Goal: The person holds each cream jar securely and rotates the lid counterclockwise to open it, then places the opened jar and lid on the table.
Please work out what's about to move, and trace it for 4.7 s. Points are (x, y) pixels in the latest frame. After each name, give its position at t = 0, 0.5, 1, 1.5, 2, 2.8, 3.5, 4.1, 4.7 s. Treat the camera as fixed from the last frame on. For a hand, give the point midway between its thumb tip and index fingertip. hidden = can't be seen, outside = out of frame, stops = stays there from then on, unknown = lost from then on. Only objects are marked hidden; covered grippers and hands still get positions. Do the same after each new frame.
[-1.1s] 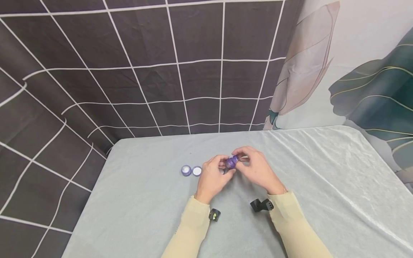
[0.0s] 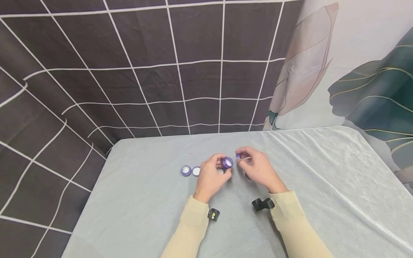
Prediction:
small purple cream jar: (227, 163) (226, 162) (227, 164) (229, 168) (230, 170) (230, 170) (231, 171) (231, 171) hidden
purple jar lid with white liner: (238, 156) (240, 159) (240, 165) (240, 168) (241, 170) stops
left hand: (231, 164) (230, 163) (231, 165) (235, 169) (235, 171) (236, 172) (231, 168) (235, 165) (244, 169)
right hand: (241, 157) (242, 158) (242, 165) (242, 168) (243, 172) (246, 172) (248, 172) (251, 171) (255, 172)

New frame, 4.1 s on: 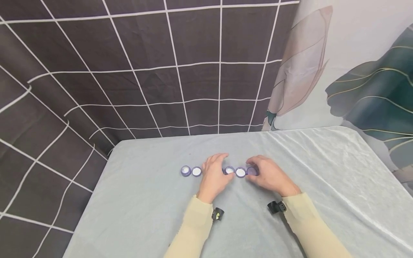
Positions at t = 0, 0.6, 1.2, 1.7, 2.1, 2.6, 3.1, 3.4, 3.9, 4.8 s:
small purple cream jar: (252, 173) (252, 173) (250, 166) (244, 164) (242, 163) stops
purple jar lid with white liner: (252, 171) (252, 170) (251, 163) (245, 161) stops
left hand: (233, 165) (242, 169) (245, 168) stops
right hand: (250, 171) (253, 172) (253, 165) (247, 161) stops

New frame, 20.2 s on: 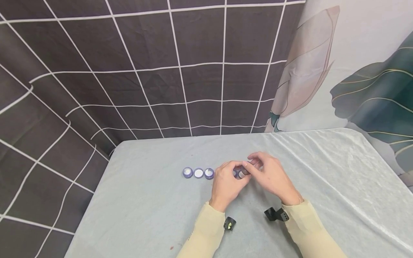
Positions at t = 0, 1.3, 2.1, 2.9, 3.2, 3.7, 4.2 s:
purple jar lid with white liner: (248, 165) (248, 165) (249, 164) (249, 164) (250, 164) (251, 162) (254, 158)
right hand: (248, 161) (249, 163) (251, 165) (251, 165) (252, 164) (253, 161) (256, 157)

